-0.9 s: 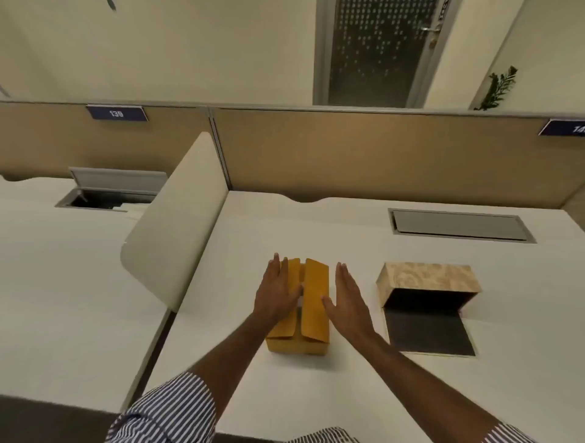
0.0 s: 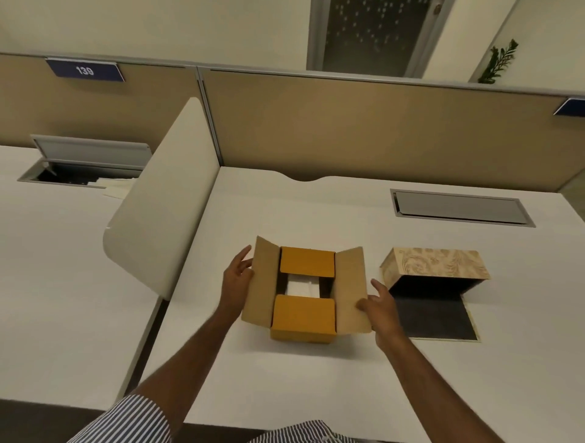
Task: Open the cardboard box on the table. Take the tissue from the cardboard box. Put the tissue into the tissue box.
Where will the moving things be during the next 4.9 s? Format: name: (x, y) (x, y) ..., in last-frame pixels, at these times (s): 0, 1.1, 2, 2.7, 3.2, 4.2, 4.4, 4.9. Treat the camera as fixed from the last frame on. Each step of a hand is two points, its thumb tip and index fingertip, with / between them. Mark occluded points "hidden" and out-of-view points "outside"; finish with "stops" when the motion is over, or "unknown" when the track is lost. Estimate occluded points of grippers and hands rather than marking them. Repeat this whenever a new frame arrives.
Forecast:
stack of white tissues: (303, 287) (303, 287) (308, 290) (310, 297) (317, 293) (441, 308) (460, 325) (458, 341)
left hand: (251, 267)/(249, 247) (303, 261)/(311, 237) (310, 273)/(301, 259) (320, 288)/(301, 292) (332, 284)/(310, 273) (455, 325)/(429, 280) (477, 341)/(452, 299) (454, 354)/(432, 333)
right hand: (358, 301)/(372, 281) (308, 291)/(305, 285) (319, 261)/(314, 255) (311, 245)/(311, 240) (342, 221)/(325, 220) (530, 289)/(497, 236) (532, 314)/(509, 256) (507, 323)/(502, 297)

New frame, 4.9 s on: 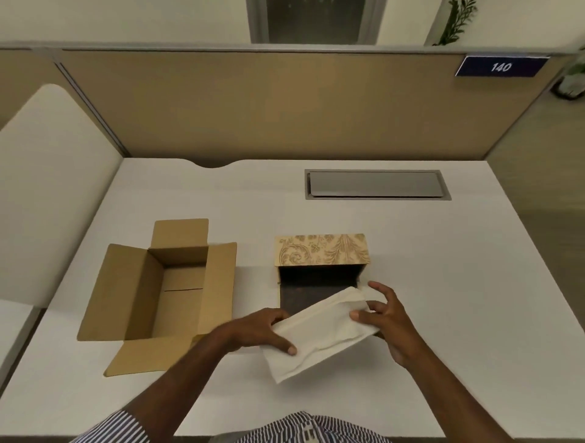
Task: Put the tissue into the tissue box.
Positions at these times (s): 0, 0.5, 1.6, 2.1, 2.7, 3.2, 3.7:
stack of white tissues: (320, 332) (323, 291) (322, 286) (321, 284) (321, 281) (319, 281) (310, 293)
beige patterned tissue box: (322, 265) (322, 265) (322, 265) (322, 265) (322, 265) (319, 253) (319, 268)
left hand: (297, 350)/(294, 326) (291, 280)/(271, 274) (288, 270)/(277, 271) (292, 285)/(270, 272) (291, 283)/(260, 270) (339, 324)/(327, 288) (336, 338)/(325, 299)
right hand: (350, 315)/(366, 284) (352, 291)/(368, 284) (347, 277)/(365, 274) (349, 275)/(365, 275) (349, 271)/(361, 271) (327, 235)/(331, 221) (330, 264)/(331, 253)

